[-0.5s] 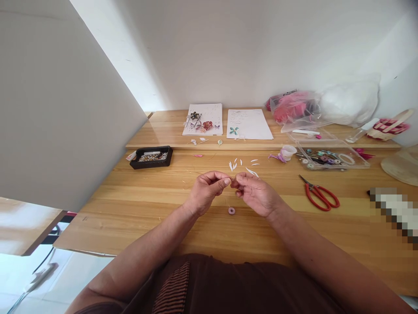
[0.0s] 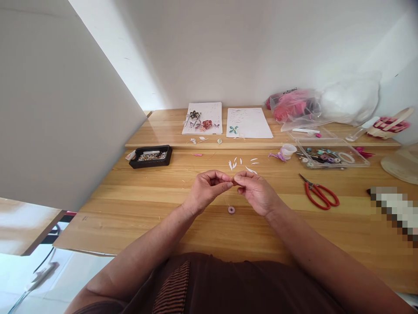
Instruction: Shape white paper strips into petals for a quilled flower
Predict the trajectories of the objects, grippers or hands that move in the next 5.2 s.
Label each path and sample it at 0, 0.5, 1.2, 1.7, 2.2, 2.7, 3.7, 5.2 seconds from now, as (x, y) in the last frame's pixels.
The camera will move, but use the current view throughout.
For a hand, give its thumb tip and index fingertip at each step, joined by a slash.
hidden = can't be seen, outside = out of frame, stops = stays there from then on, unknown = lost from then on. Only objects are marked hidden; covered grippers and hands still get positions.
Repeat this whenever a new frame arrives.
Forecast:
white looped paper petal piece: (233, 181) hidden hidden (214, 184) hidden hidden (232, 181) (229, 181)
left hand: (235, 185)/(229, 181) (230, 175)/(223, 181) (227, 183)/(222, 186) (215, 179)/(214, 178) (233, 171)/(239, 172) (234, 180)/(235, 178) (235, 179)/(231, 182) (231, 179)/(228, 184)

